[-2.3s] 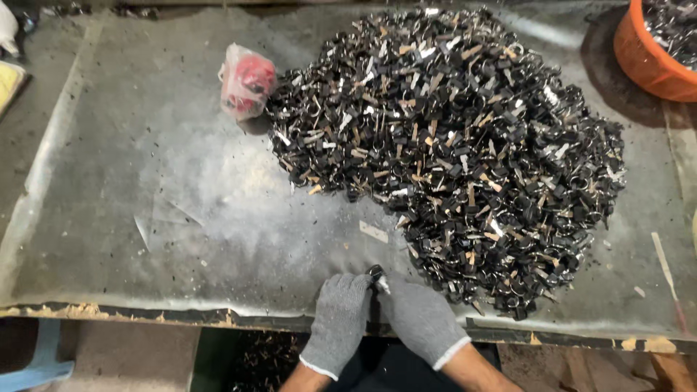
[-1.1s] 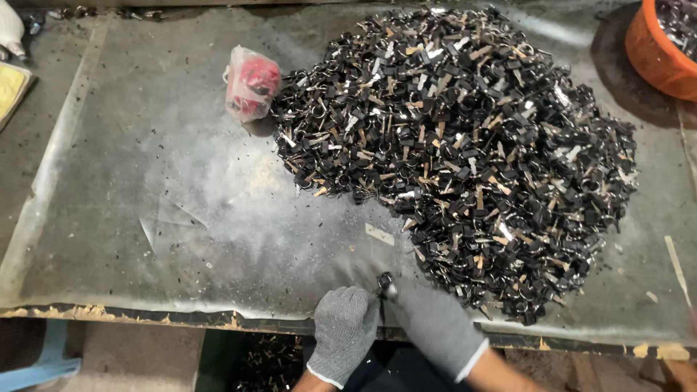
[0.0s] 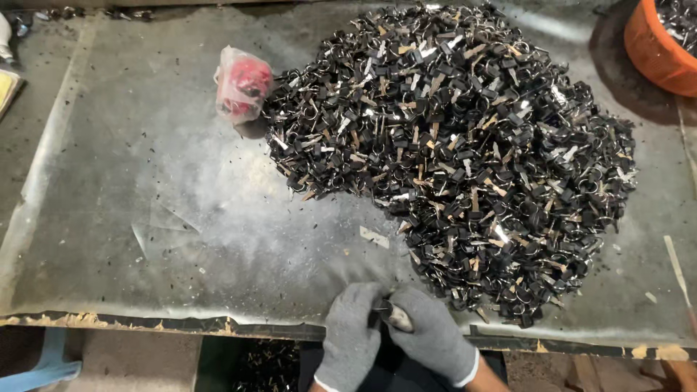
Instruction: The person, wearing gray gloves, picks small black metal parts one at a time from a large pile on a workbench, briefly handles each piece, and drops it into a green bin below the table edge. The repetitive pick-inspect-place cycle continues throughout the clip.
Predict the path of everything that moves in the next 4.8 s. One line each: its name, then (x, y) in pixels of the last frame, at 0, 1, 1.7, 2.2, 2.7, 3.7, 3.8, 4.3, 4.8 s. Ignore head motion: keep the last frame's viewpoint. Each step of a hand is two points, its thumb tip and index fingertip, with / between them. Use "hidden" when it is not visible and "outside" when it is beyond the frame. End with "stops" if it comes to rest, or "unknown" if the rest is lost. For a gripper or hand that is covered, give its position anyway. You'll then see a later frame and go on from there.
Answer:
small hand blade with taped handle: (399, 318) (423, 331) (421, 328) (431, 307) (403, 266) (394, 295) (396, 288) (388, 288) (385, 300)
black-headed keys on a ring: (381, 308) (395, 311) (394, 328) (406, 333) (392, 284) (382, 273) stops
left hand: (376, 314)/(381, 289) (393, 317)/(398, 295) (401, 337)/(396, 330) (404, 342)/(415, 321) (384, 302)/(384, 283) (374, 298)/(367, 282) (373, 296)/(373, 286) (372, 299)/(374, 287) (370, 301)/(380, 283)
right hand: (392, 328)/(393, 315) (394, 351)/(395, 335) (399, 348)/(399, 318) (398, 342)/(406, 295) (418, 289)/(426, 266) (400, 312)/(403, 287) (392, 307)/(401, 298) (392, 303)/(402, 295) (384, 313)/(391, 304)

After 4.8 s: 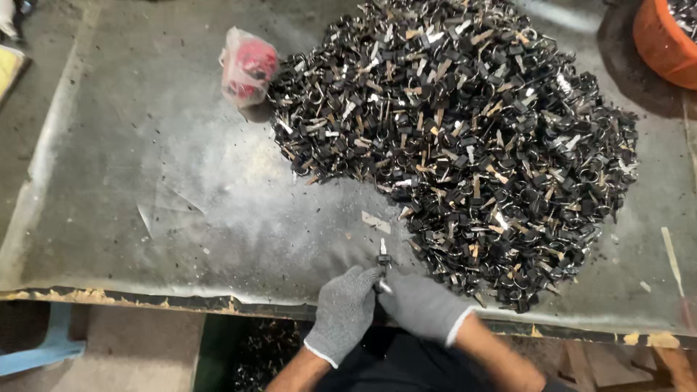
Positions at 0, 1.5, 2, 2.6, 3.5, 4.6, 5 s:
small hand blade with taped handle: (384, 286) (397, 286) (389, 286) (405, 287) (389, 276) (385, 286) (393, 288)
black-headed keys on a ring: (383, 260) (387, 280) (381, 280) (391, 272) (390, 264) (383, 270) (342, 287)
left hand: (370, 286)/(380, 269) (374, 287)/(367, 284) (372, 293)/(370, 292) (387, 277)/(380, 256) (373, 284)/(376, 275) (369, 290)/(365, 291) (325, 306)/(320, 307)
right hand: (382, 299)/(390, 290) (405, 296)/(413, 282) (383, 301)/(388, 285) (406, 303)/(412, 266) (400, 291)/(406, 282) (387, 303)/(396, 288) (400, 302)/(407, 288)

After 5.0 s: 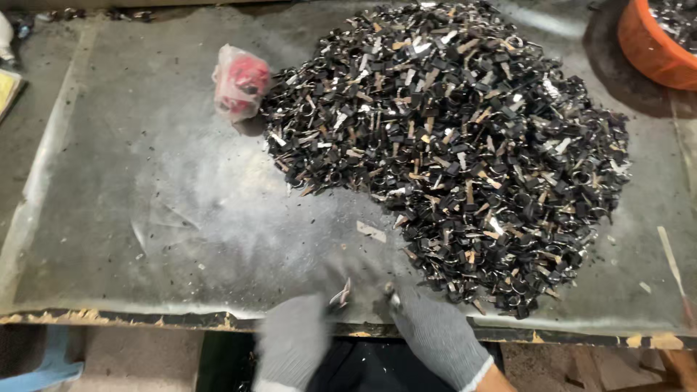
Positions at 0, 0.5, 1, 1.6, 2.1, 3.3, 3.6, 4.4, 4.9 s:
small hand blade with taped handle: (392, 296) (405, 311) (388, 289) (391, 283) (386, 310) (382, 288) (385, 288) (397, 294) (390, 292)
black-headed keys on a ring: hidden hidden (383, 274) (386, 272) (390, 287) (374, 272) (376, 272) (378, 277) (378, 279)
left hand: (323, 318)/(318, 318) (398, 284)/(402, 265) (369, 295)/(372, 285) (373, 295)/(373, 286) (383, 281)/(401, 259) (367, 294)/(366, 283) (371, 291)/(368, 284) (374, 295)/(373, 286) (371, 299)/(372, 291)
right hand: (399, 311)/(405, 296) (411, 329)/(413, 292) (388, 310)/(400, 282) (392, 298)/(404, 290) (392, 328)/(404, 321) (386, 299)/(398, 292) (408, 301)/(403, 268) (399, 318)/(406, 292) (398, 306)/(404, 288)

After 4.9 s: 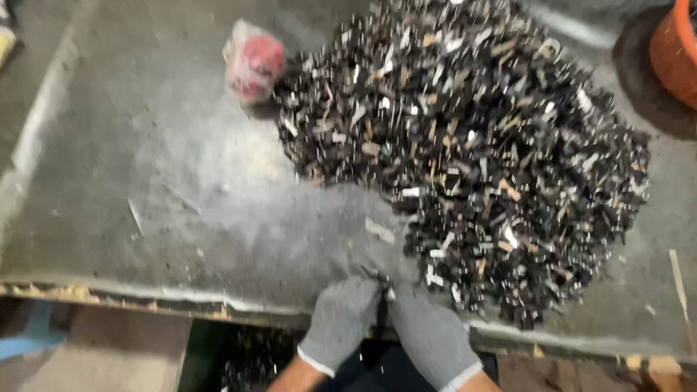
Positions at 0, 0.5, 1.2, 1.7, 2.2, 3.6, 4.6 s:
black-headed keys on a ring: (379, 279) (377, 273) (383, 280) (384, 285) (228, 354) hidden hidden
left hand: (371, 299)/(372, 291) (370, 299)/(370, 273) (371, 301)/(366, 299) (374, 302)/(368, 305) (415, 268)/(400, 243) (374, 292)/(375, 285) (369, 298)/(374, 284)
right hand: (397, 307)/(404, 290) (396, 305)/(403, 289) (406, 315)/(413, 306) (402, 303)/(407, 289) (398, 315)/(407, 289) (405, 306)/(406, 298) (390, 303)/(397, 287)

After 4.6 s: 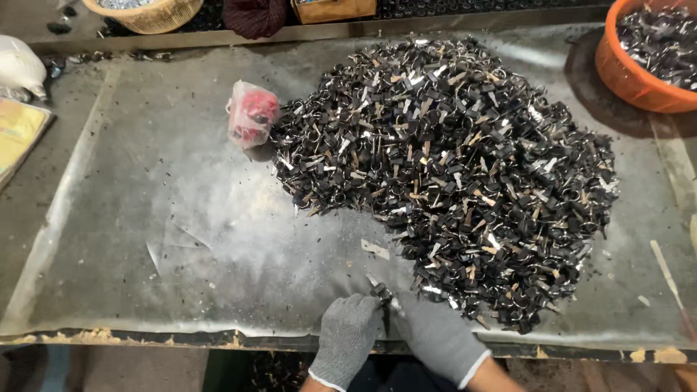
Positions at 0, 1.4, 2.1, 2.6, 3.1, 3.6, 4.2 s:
small hand blade with taped handle: (394, 304) (393, 306) (413, 298) (392, 304) (396, 311) (403, 314) (402, 324)
black-headed keys on a ring: (380, 291) (391, 296) (390, 286) (381, 290) (389, 291) (394, 304) hidden
left hand: (375, 316)/(378, 301) (381, 316)/(378, 313) (382, 298)/(388, 275) (376, 310)/(376, 299) (376, 313)/(375, 292) (377, 326)/(371, 315) (342, 314)/(341, 310)
right hand: (396, 320)/(402, 304) (402, 317)/(409, 311) (412, 318)/(415, 305) (405, 317)/(408, 301) (407, 321)/(409, 301) (412, 332)/(415, 309) (409, 345)/(415, 301)

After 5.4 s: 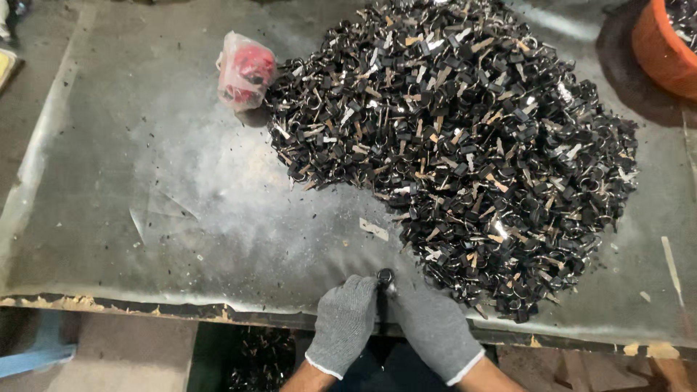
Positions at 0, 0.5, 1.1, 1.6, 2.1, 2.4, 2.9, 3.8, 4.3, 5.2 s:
small hand blade with taped handle: (391, 290) (404, 296) (390, 296) (382, 288) (384, 287) (384, 289) (388, 292) (390, 300) (394, 291) (389, 297)
black-headed keys on a ring: (386, 278) (389, 280) (376, 278) (372, 274) (379, 275) (379, 278) (381, 279) (384, 283) (386, 281) (381, 284)
left hand: (371, 298)/(372, 286) (392, 290)/(381, 263) (374, 297)/(368, 284) (371, 295)/(371, 286) (370, 297)/(370, 288) (366, 295)/(367, 275) (369, 301)/(375, 280) (370, 298)/(363, 296) (376, 302)/(374, 297) (367, 305)/(367, 290)
right hand: (396, 301)/(403, 265) (406, 315)/(407, 259) (391, 315)/(398, 298) (399, 297)/(394, 270) (398, 296)/(398, 282) (402, 310)/(397, 287) (396, 307)/(397, 298) (406, 314)/(408, 304) (398, 298)/(409, 288) (394, 313)/(402, 300)

